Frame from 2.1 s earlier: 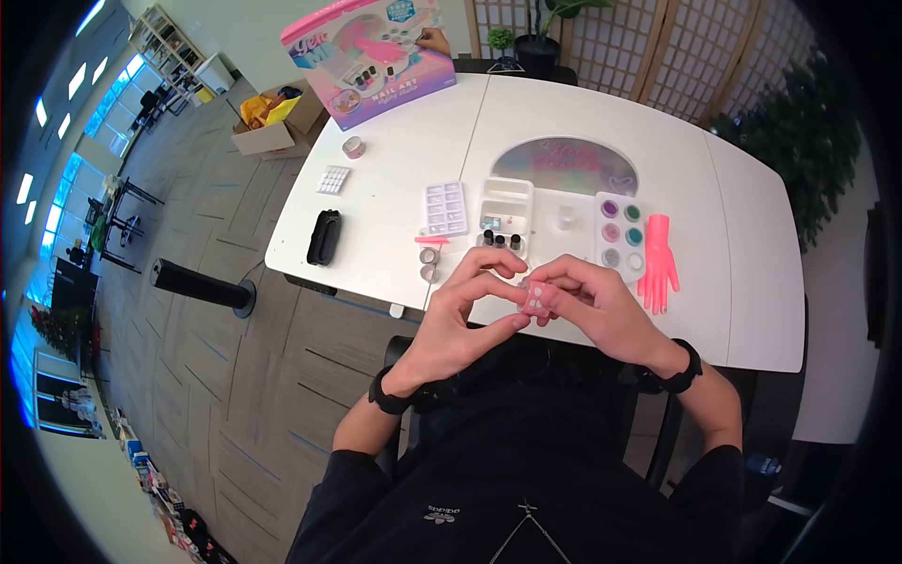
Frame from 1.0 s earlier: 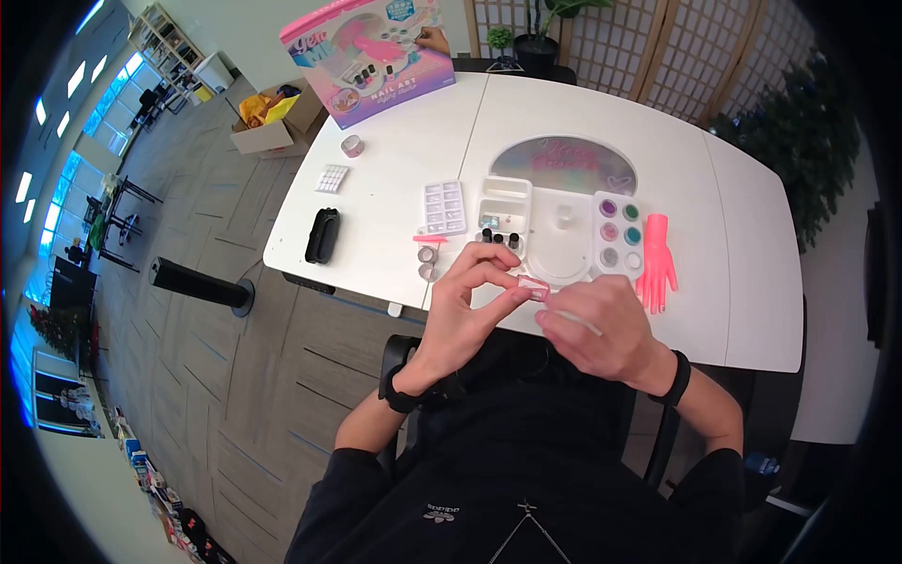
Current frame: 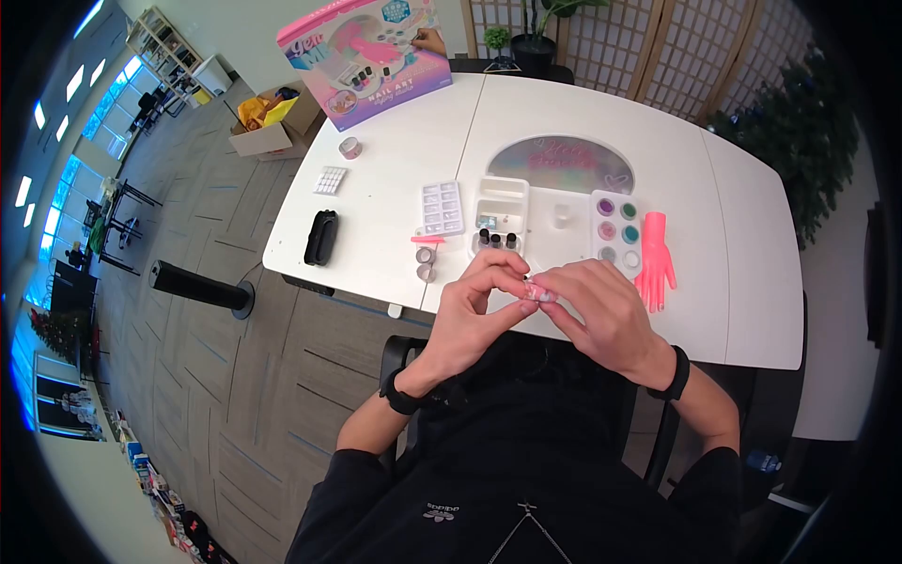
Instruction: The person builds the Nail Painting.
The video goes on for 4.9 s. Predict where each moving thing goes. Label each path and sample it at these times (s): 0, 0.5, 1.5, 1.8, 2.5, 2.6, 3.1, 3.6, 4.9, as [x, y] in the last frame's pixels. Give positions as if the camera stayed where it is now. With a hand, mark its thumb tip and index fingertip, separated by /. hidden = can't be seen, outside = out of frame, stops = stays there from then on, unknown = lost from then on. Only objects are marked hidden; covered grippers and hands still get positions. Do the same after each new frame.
small jar of pink beads: [540, 293] [542, 297] [540, 271] [513, 210] [497, 201] [496, 202] [490, 206] stops
left hand: [532, 311]/[535, 297] [527, 310]/[531, 297] [528, 284]/[529, 274] [505, 220]/[504, 215] [491, 203]/[481, 204] [489, 204]/[478, 205] [480, 202]/[478, 201] [475, 205]/[480, 201] [476, 220]/[480, 211]
right hand: [547, 303]/[543, 281] [543, 314]/[544, 292] [546, 279]/[544, 266] [519, 214]/[530, 212] [497, 200]/[510, 198] [495, 201]/[509, 198] [494, 207]/[509, 203] [490, 215]/[506, 212] [498, 216]/[498, 212]

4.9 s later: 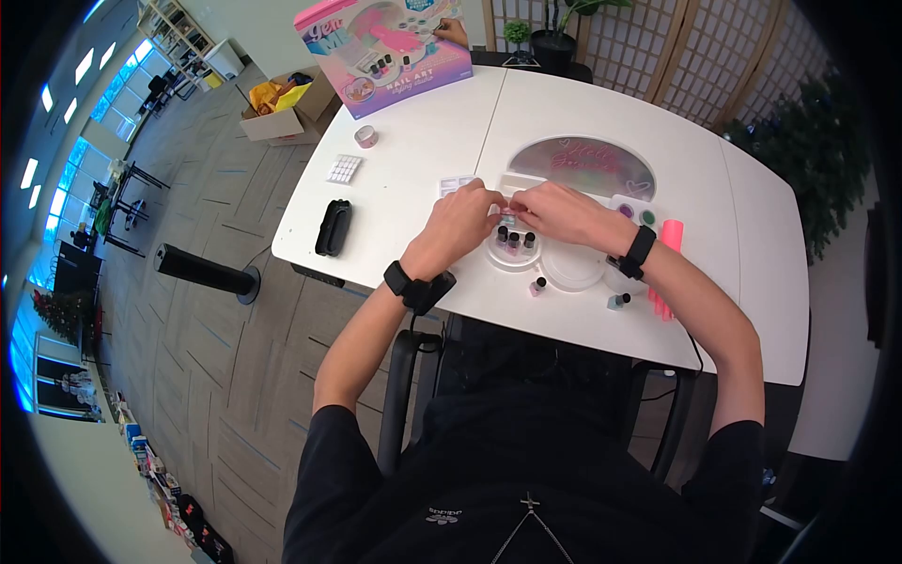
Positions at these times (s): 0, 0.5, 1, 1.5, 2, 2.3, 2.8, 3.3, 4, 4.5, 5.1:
small jar of white beads: [441, 268] [441, 268] [441, 268] [437, 270] [527, 323] [557, 341] [564, 334] [565, 341] [574, 335] [568, 312] [562, 294]
left hand: [495, 217]/[499, 208] [501, 214]/[499, 209] [442, 229]/[442, 223] [436, 283]/[436, 274] [499, 339]/[523, 330] [523, 354]/[550, 349] [551, 352]/[549, 345] [548, 342]/[550, 342] [557, 357]/[567, 338] [554, 333]/[551, 322] [553, 316]/[547, 307]
right hand: [518, 215]/[517, 211] [522, 214]/[512, 213] [573, 207]/[561, 200] [614, 336]/[605, 322] [569, 349]/[556, 338] [570, 340]/[556, 339] [561, 345]/[570, 349] [562, 354]/[574, 330] [580, 333]/[567, 314] [577, 326]/[578, 298] [568, 310]/[571, 283]

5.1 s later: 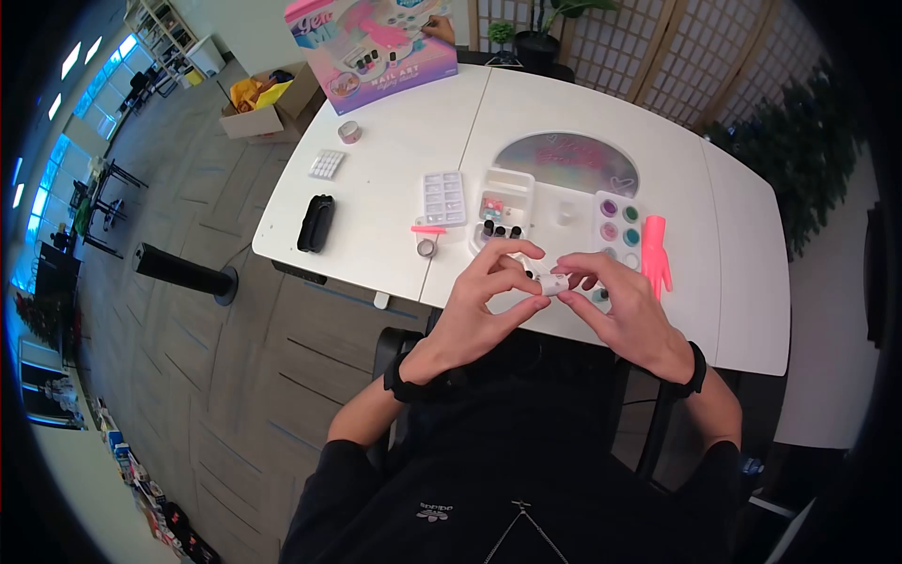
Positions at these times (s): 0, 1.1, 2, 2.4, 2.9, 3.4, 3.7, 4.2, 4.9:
small jar of white beads: [554, 283] [514, 209] stops
small jar of purple beads: [427, 248] [427, 248] [427, 248] [427, 248] [429, 243] [529, 282] [555, 294] [554, 306] [554, 296]
left hand: [544, 307]/[538, 297] [431, 238]/[440, 227] [415, 243]/[423, 235] [411, 250]/[418, 237] [428, 258]/[430, 250] [525, 304]/[522, 294] [542, 311]/[546, 304] [540, 333]/[553, 312] [544, 328]/[547, 310]
right hand: [560, 300]/[562, 273] [523, 212]/[527, 206] [517, 211]/[519, 208] [518, 203]/[519, 202] [559, 219]/[556, 214] [540, 309]/[538, 277] [549, 315]/[546, 282] [563, 299]/[537, 304] [561, 298]/[541, 295]

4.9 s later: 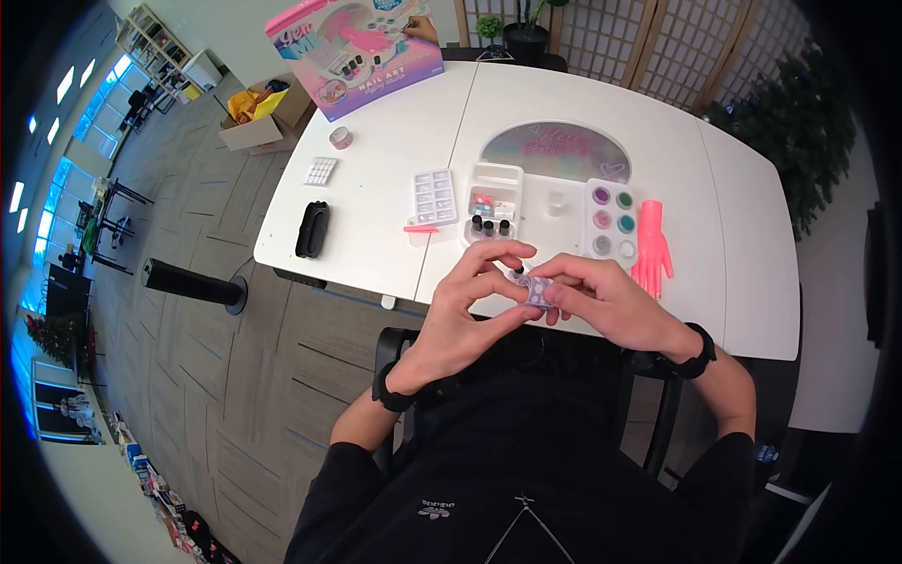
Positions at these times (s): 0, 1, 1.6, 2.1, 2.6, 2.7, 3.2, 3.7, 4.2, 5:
small jar of purple beads: [537, 290] [533, 285] [547, 295] [548, 300] [547, 288] [546, 290] [531, 240] [518, 198] [502, 200] [501, 203]
left hand: [530, 323]/[531, 304] [542, 306]/[520, 305] [539, 325]/[531, 311] [538, 319]/[537, 308] [540, 301]/[541, 301] [543, 301]/[539, 303] [541, 283]/[540, 296] [472, 223]/[478, 204] [432, 225]/[443, 215] [410, 229]/[412, 209]
right hand: [543, 291]/[525, 289] [548, 314]/[543, 288] [552, 305]/[543, 285] [558, 286]/[538, 309] [552, 307]/[550, 279] [551, 309]/[549, 281] [554, 302]/[555, 283] [528, 206]/[535, 197] [506, 198]/[513, 192] [518, 199]/[515, 199]

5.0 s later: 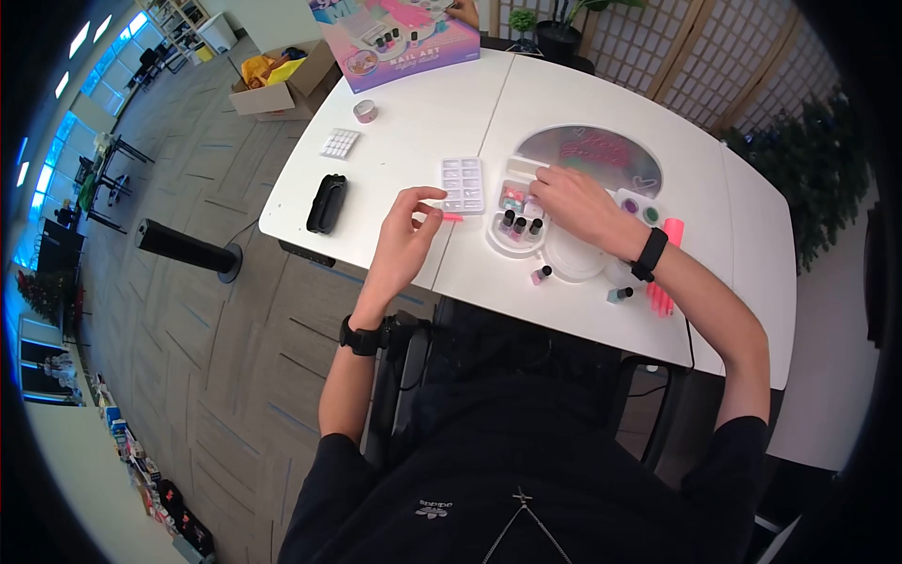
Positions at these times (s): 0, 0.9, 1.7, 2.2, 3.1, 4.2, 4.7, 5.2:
pink nail stick: [447, 217] [442, 220] hidden hidden hidden [531, 164] stops
clear plastic lid: [450, 226] [462, 227] [467, 199] [528, 199] stops
left hand: [439, 216]/[443, 195] [448, 243]/[410, 186] [455, 218]/[419, 158] [507, 211]/[499, 152] [489, 201]/[495, 172] [519, 165]/[517, 159] [490, 179]/[524, 174] [498, 185]/[522, 175]
right hand: [550, 199]/[547, 198] [560, 194]/[562, 190] [571, 189]/[571, 180] [556, 220]/[552, 186] [549, 222]/[550, 190] [557, 171]/[556, 165] [554, 175]/[547, 161] [551, 171]/[557, 166]

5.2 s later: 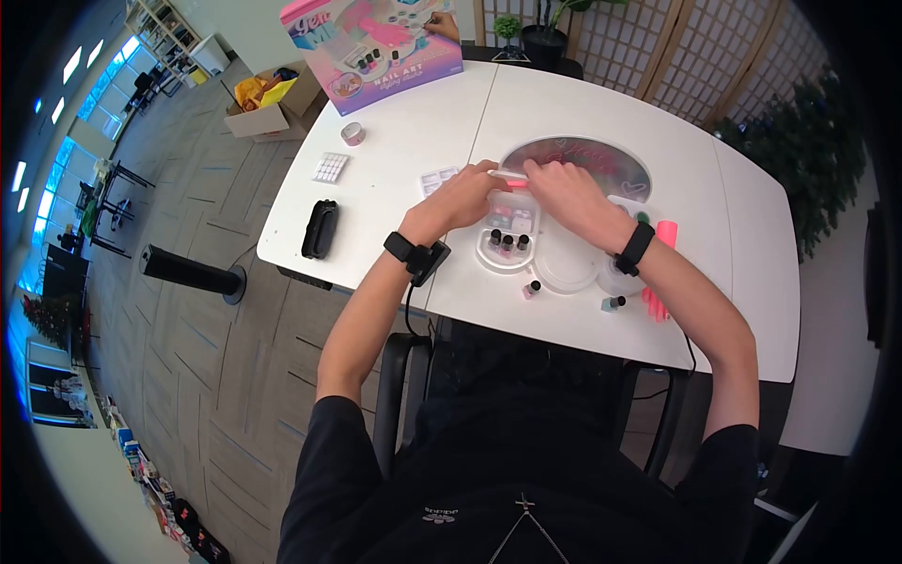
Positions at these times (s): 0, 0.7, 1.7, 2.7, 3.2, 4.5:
tray of false nails: [437, 183] [450, 195] [521, 158] [515, 168] stops
pink practice hand: [661, 271] [661, 271] [661, 271] [661, 271] [664, 267] [575, 226]
left hand: [485, 201]/[509, 189] [438, 228]/[424, 161] [503, 160]/[494, 125] [475, 168]/[463, 131] [513, 161]/[512, 122] [573, 203]/[561, 198]
right hand: [536, 184]/[542, 178] [585, 188]/[585, 190] [559, 233]/[563, 230] [657, 222]/[654, 212] [671, 251]/[673, 231] [589, 210]/[592, 201]

